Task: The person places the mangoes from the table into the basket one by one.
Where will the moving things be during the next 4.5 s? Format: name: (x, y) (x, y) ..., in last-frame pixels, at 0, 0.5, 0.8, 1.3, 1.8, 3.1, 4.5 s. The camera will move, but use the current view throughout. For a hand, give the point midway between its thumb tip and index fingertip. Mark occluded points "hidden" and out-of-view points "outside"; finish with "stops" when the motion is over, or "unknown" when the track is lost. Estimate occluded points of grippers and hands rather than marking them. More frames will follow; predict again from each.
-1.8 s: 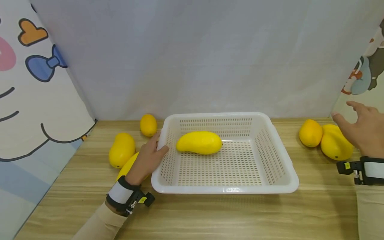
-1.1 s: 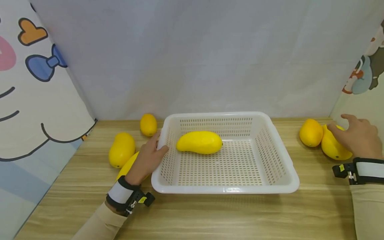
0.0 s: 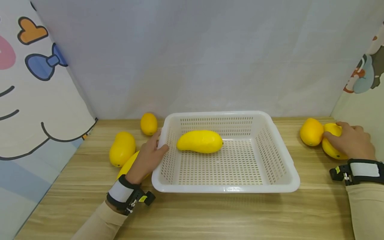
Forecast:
large yellow mango: (335, 141) (337, 142) (338, 142) (339, 142) (341, 142) (351, 126) (342, 112)
right hand: (324, 128) (325, 130) (325, 131) (326, 132) (328, 131) (340, 113) (330, 101)

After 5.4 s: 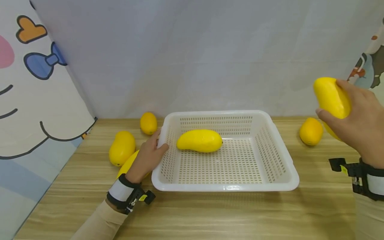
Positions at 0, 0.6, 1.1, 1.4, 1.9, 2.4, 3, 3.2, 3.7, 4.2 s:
large yellow mango: (334, 107) (318, 104) (297, 108) (286, 112) (272, 116) (256, 118) (226, 127) (218, 132) (206, 139) (197, 147)
right hand: (322, 97) (305, 99) (286, 107) (274, 112) (261, 117) (247, 118) (218, 127) (211, 132) (199, 140) (191, 151)

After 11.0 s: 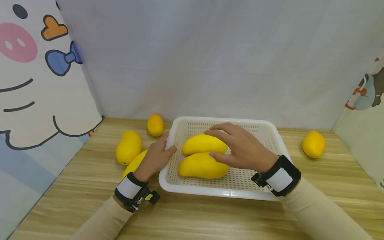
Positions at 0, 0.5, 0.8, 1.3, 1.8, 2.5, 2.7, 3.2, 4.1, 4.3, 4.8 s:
right hand: (206, 142) (212, 140) (217, 138) (224, 133) unknown

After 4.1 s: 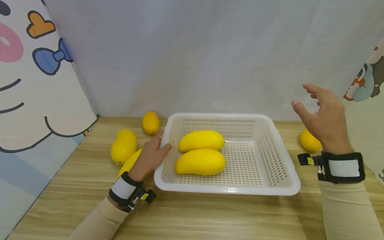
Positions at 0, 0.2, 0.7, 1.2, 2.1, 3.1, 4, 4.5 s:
small orange-yellow mango: (311, 139) (311, 139) (311, 139) (311, 139) (311, 139) (310, 136) (312, 132) (315, 122)
right hand: (291, 95) (294, 96) (301, 98) (303, 105) (299, 122) (299, 129) (302, 125) (304, 115)

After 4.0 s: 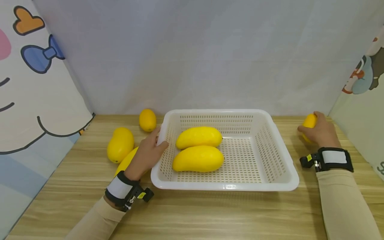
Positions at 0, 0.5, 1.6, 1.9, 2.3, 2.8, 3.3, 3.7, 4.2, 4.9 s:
small orange-yellow mango: (311, 127) (314, 117) (315, 105) (313, 102) (313, 99) (311, 96) (303, 95) (297, 95) (286, 96) (272, 101)
right hand: (300, 119) (303, 110) (304, 97) (302, 94) (302, 92) (299, 88) (290, 88) (284, 89) (273, 91) (260, 96)

